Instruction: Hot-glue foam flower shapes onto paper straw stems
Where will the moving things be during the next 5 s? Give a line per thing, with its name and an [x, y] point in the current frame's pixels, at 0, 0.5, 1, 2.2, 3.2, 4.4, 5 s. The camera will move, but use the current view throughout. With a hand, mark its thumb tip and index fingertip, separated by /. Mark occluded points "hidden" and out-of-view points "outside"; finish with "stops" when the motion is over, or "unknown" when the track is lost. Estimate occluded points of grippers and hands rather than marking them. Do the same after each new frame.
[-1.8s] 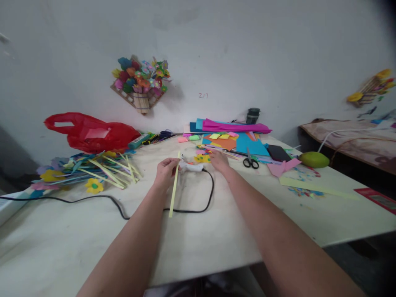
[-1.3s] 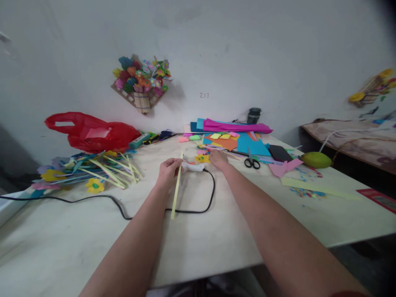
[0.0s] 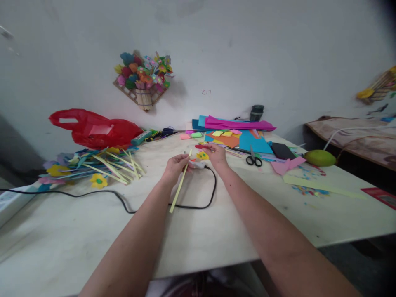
red foam flower: [199, 147] [195, 146] [193, 149] stops
right hand: [203, 148]/[201, 147] [199, 148]/[197, 149] [197, 151]/[195, 152] [195, 153]/[191, 153] [196, 156]/[190, 149] [193, 153]/[190, 154] [197, 154]/[192, 146]

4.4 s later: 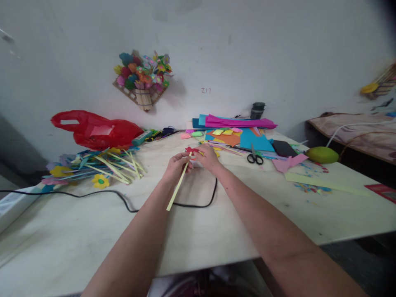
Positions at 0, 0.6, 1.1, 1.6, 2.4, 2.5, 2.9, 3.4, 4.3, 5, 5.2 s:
pale yellow paper straw: [180, 181] [180, 182] [180, 181] [180, 182] [193, 180] [190, 182] [184, 183] stops

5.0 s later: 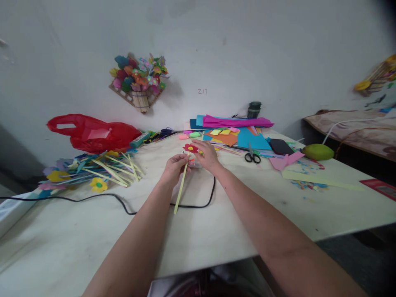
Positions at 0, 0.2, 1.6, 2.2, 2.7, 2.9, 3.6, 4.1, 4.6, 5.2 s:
pale yellow paper straw: [182, 184] [180, 183] [179, 185] [181, 185] [181, 178] [181, 177] [180, 180] [181, 174] [195, 165] [197, 167]
red foam flower: [191, 148] [192, 149] [191, 153] [190, 152] [182, 142] [180, 141] [184, 144] [172, 139] [169, 141] [169, 149]
left hand: [191, 158]/[189, 158] [191, 158]/[190, 155] [192, 161]/[192, 157] [192, 160]/[192, 156] [185, 152]/[182, 152] [182, 152]/[181, 152] [185, 154]/[184, 154] [176, 151]/[174, 149] [177, 151]/[163, 145] [174, 148]/[167, 142]
right hand: [195, 151]/[188, 144] [194, 152]/[188, 147] [194, 156]/[188, 154] [194, 157]/[187, 151] [195, 150]/[192, 150] [193, 150]/[191, 155] [193, 148]/[193, 151] [176, 165]/[178, 169] [186, 160]/[190, 165] [190, 164]/[192, 169]

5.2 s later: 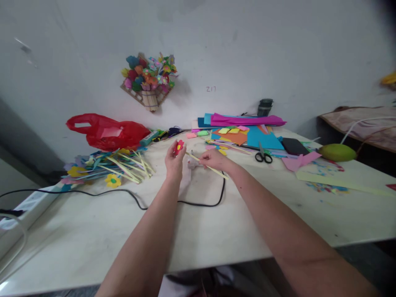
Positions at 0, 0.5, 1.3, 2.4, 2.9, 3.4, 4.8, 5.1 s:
pale yellow paper straw: [207, 166] [206, 165] [210, 171] [201, 159] [201, 159] [199, 155] [186, 150] [179, 147]
red foam flower: [179, 147] [181, 146] [187, 145] [195, 151] [196, 151] [195, 147] [165, 124] [161, 124]
left hand: [184, 146]/[177, 140] [182, 146]/[182, 144] [191, 150]/[187, 144] [192, 148]/[196, 154] [193, 149]/[197, 155] [184, 151]/[188, 148] [192, 148]/[191, 154] [188, 148]/[187, 154]
right hand: [200, 163]/[201, 167] [200, 164]/[201, 168] [197, 163]/[197, 164] [193, 155]/[198, 163] [194, 155]/[200, 162] [196, 153]/[200, 159] [193, 160]/[197, 164] [193, 162]/[195, 165]

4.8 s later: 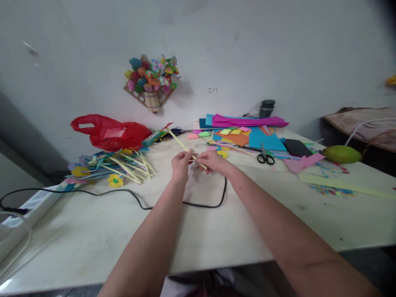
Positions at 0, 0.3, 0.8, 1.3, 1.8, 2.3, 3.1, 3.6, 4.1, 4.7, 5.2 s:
pale yellow paper straw: [187, 151] [181, 148] [156, 153] [148, 160] stops
red foam flower: [167, 125] [163, 125] [150, 136] [148, 148] stops
left hand: [193, 149]/[193, 155] [189, 149]/[189, 155] [161, 156]/[162, 158] [155, 163]/[146, 159] [167, 155]/[167, 156] [191, 159]/[192, 161] stops
right hand: [194, 161]/[198, 165] [194, 163]/[196, 166] [195, 161]/[198, 165] [196, 162]/[199, 166] [201, 158]/[201, 162] [231, 152]/[229, 149] [227, 157]/[222, 156] [227, 156]/[222, 152] [227, 152]/[223, 151] [237, 144]/[233, 147] [233, 152]/[228, 146]

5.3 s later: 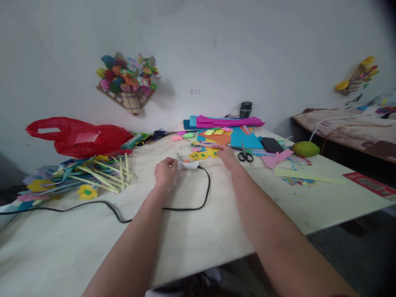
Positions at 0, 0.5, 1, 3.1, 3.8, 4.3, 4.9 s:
yellow foam flower: [212, 153] [217, 154] [223, 148] [217, 156] [217, 156] hidden hidden
left hand: [176, 161]/[176, 163] [176, 161]/[176, 163] [176, 161]/[176, 163] [185, 162]/[185, 163] [182, 161]/[182, 161] stops
right hand: [217, 154]/[211, 147] [219, 148]/[217, 149] [227, 146]/[224, 142] [231, 148]/[232, 150] [217, 147]/[215, 146] [208, 152]/[210, 149] [205, 153]/[209, 149]

